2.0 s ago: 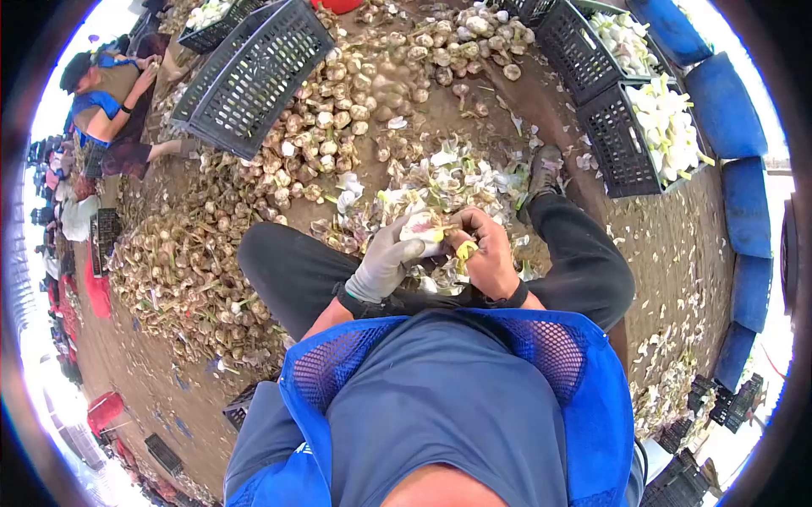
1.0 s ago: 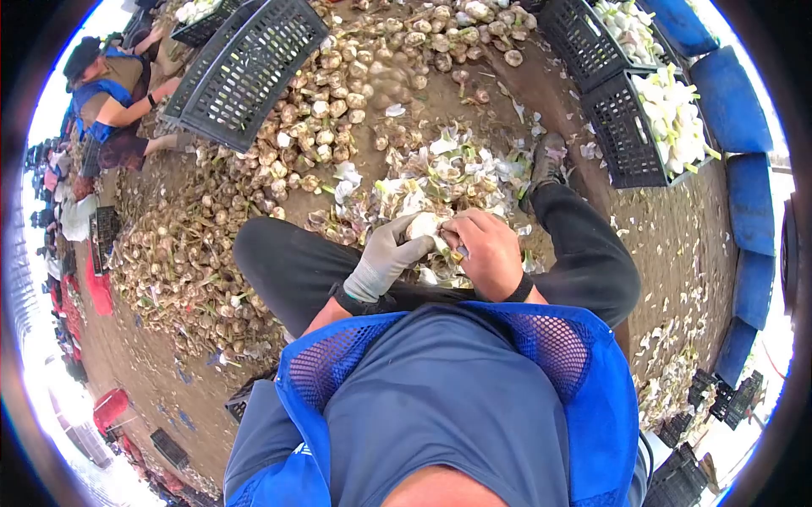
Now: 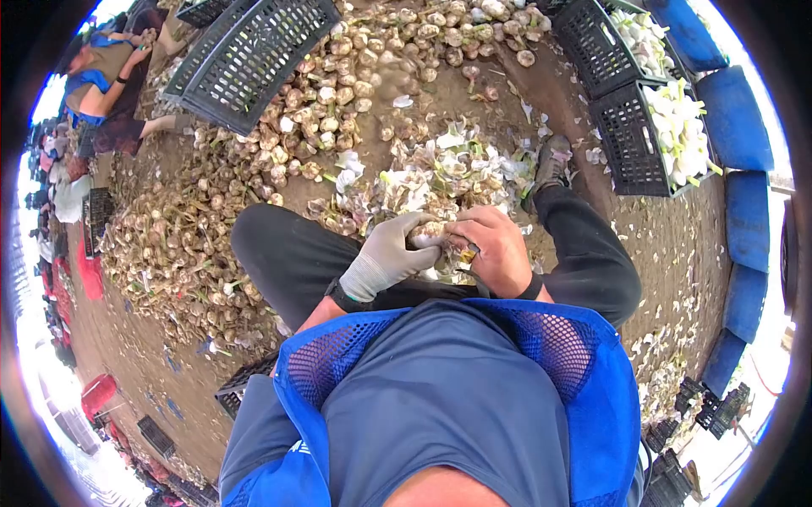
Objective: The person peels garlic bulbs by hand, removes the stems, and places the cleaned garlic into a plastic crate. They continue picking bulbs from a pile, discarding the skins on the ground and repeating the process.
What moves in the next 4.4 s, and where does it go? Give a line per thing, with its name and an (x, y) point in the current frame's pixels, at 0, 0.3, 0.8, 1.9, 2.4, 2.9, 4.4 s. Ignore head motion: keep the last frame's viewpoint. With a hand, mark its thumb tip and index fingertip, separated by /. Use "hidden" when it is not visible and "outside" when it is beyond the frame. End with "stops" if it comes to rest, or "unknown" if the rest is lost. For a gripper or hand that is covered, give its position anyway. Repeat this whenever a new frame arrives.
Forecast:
garlic bulb: (429, 234) (433, 242) (438, 233) (440, 244) (452, 240) (444, 232) (534, 217)
small knife with yellow grip: (466, 255) (469, 254) (495, 229) (474, 255) (474, 252) (475, 250) (549, 238)
left hand: (437, 252)/(433, 225) (442, 255)/(437, 233) (440, 251)/(434, 224) (441, 258)/(441, 231) (444, 259)/(451, 224) (437, 246)/(445, 201) (470, 220)/(475, 217)
right hand: (461, 243)/(454, 225) (465, 241)/(463, 233) (489, 211)/(488, 193) (462, 242)/(459, 231) (485, 238)/(476, 227) (457, 235)/(452, 218) (536, 226)/(540, 204)

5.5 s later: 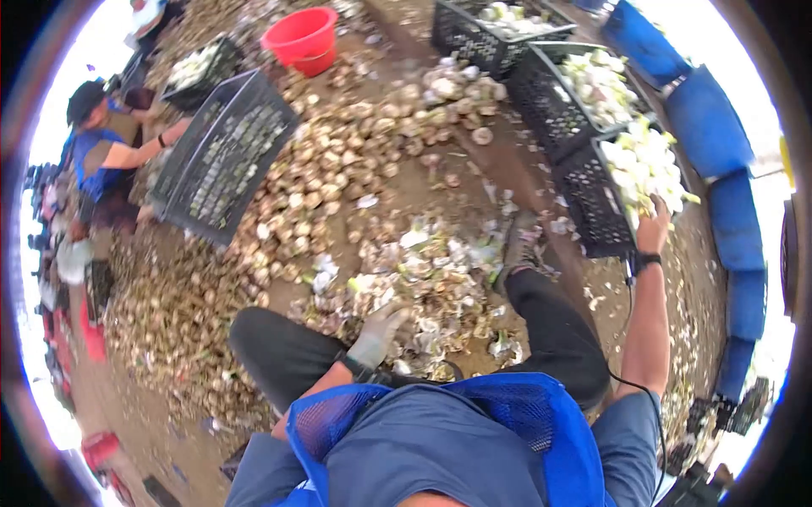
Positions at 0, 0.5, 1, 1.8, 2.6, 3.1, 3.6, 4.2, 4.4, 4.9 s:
garlic bulb: hidden hidden (337, 230) (391, 346) (392, 340) (386, 352) (389, 345) (340, 322) (356, 341) (380, 357)
small knife with yellow grip: hidden (464, 346) (430, 324) (418, 351) (433, 360) (430, 365) (425, 349) (456, 344) (430, 358) (416, 361)
left hand: (407, 309)/(411, 308) (298, 221)/(278, 220) (332, 214)/(343, 213) (406, 364)/(387, 328) (402, 356)/(390, 323) (387, 361)/(397, 335) (396, 355)/(388, 329) (335, 333)/(331, 306) (350, 351)/(354, 317) (379, 372)/(385, 327)
right hand: (644, 210)/(652, 194) (455, 336)/(448, 325) (421, 314)/(422, 289) (402, 336)/(407, 329) (418, 348)/(418, 327) (415, 356)/(407, 337) (416, 347)/(406, 332) (440, 336)/(439, 322) (416, 353)/(423, 332) (406, 358)/(397, 353)

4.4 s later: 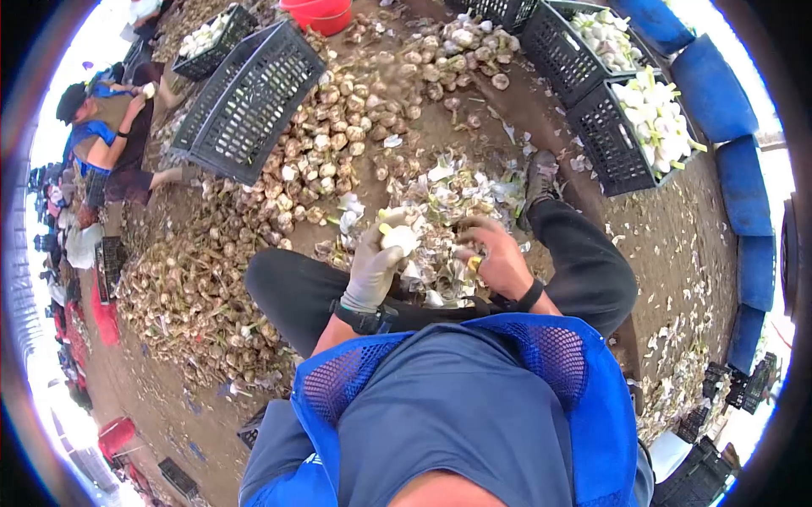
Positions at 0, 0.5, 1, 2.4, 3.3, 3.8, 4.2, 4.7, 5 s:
garlic bulb: (401, 240) (425, 259) (418, 254) (423, 243) (426, 244) (434, 234) (514, 145) hidden hidden
small knife with yellow grip: (473, 262) (461, 264) (447, 266) (448, 262) (441, 268) (477, 246) (547, 161) (506, 226) (479, 243)
left hand: (396, 249)/(397, 216) (424, 275)/(428, 228) (432, 262)/(427, 232) (413, 245)/(419, 224) (418, 242)/(428, 229) (438, 250)/(429, 217) (442, 229)/(425, 199) (326, 161)/(309, 164) (300, 149)/(293, 135)
right hand: (460, 257)/(465, 235) (451, 258)/(442, 253) (438, 257)/(440, 250) (436, 254)/(436, 247) (434, 251)/(430, 222) (456, 237)/(446, 219) (521, 155)/(514, 137) (491, 212)/(487, 208) (469, 235)/(469, 230)

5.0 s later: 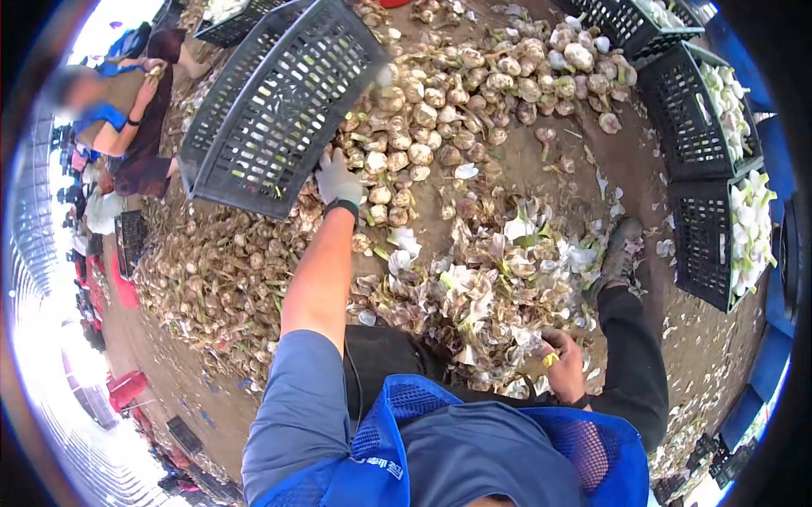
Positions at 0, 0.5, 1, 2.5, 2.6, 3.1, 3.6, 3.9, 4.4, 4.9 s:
garlic bulb: hidden (482, 270) (522, 388) (491, 418) (489, 414) (503, 419) (495, 407) (506, 408) (554, 395) hidden
small knife with yellow grip: (549, 359) (547, 359) (548, 392) (523, 440) (525, 432) (547, 414) (569, 385) (519, 428) (551, 425) hidden
left hand: (346, 172)/(337, 150) (499, 291)/(481, 256) (522, 399)/(522, 363) (489, 428)/(506, 392) (492, 424)/(503, 393) (505, 431)/(507, 401) (488, 430)/(503, 386) (501, 399)/(510, 386) (553, 386)/(554, 375) (542, 326)/(539, 316)
right hand: (542, 347)/(542, 336) (539, 347)/(545, 323) (543, 379)/(538, 370) (518, 425)/(521, 415) (516, 424)/(518, 416) (555, 400)/(557, 399) (576, 369)/(594, 346) (508, 418)/(515, 400) (551, 407)/(576, 381) (778, 286)/(782, 279)

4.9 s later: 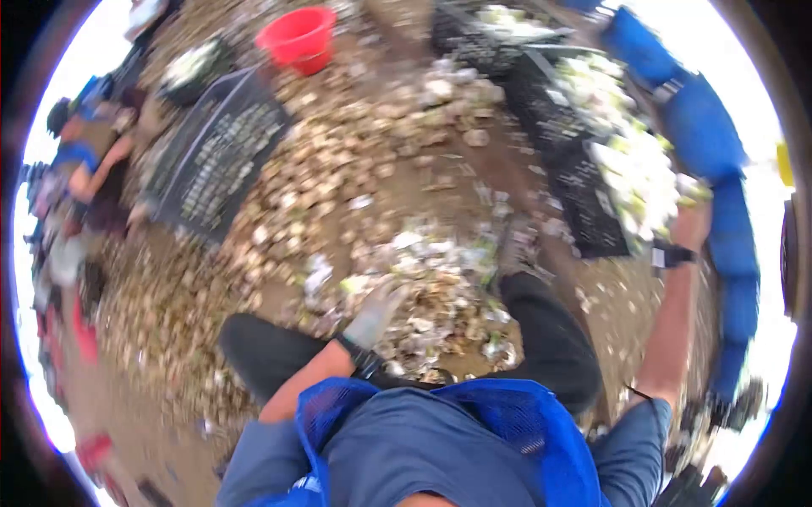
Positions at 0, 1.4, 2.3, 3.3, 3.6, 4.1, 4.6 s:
garlic bulb: hidden (383, 300) (384, 337) (371, 336) (376, 334) (365, 348) (378, 345)
small knife with yellow grip: hidden (414, 299) (414, 336) (404, 343) (419, 332) hidden hidden
left hand: (406, 287)/(410, 286) (387, 319)/(374, 279) (388, 349)/(379, 321) (360, 319)/(379, 325) (359, 330)/(379, 315) (353, 344)/(369, 325) (383, 343)/(390, 328)
right hand: (677, 203)/(681, 195) (398, 285)/(398, 275) (396, 327)/(391, 319) (392, 334)/(385, 326) (405, 320)/(403, 311) (449, 309)/(450, 293) (399, 351)/(396, 344)

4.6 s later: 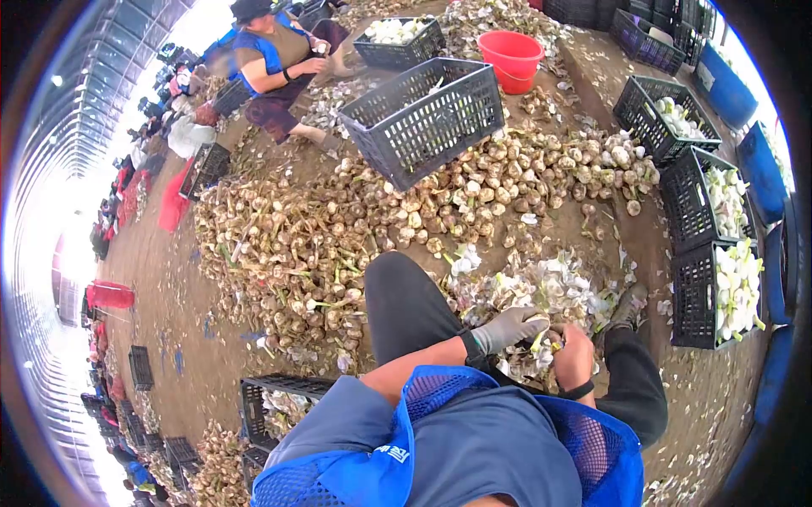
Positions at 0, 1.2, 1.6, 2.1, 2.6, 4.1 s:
garlic bulb: (537, 326) (536, 324) (526, 314) (529, 323) (593, 325) hidden
small knife with yellow grip: hidden (555, 351) (562, 349) (570, 346) (588, 338) (571, 327)
left hand: (547, 324)/(545, 319) (534, 312)/(547, 309) (531, 294)/(544, 301) (533, 304)/(549, 302) (593, 299)/(597, 301) (491, 200)/(480, 186)
right hand: (554, 336)/(554, 330) (548, 336)/(546, 336) (582, 332)/(582, 316) (559, 333)/(553, 332) (589, 326)/(602, 310) (566, 318)/(571, 302)

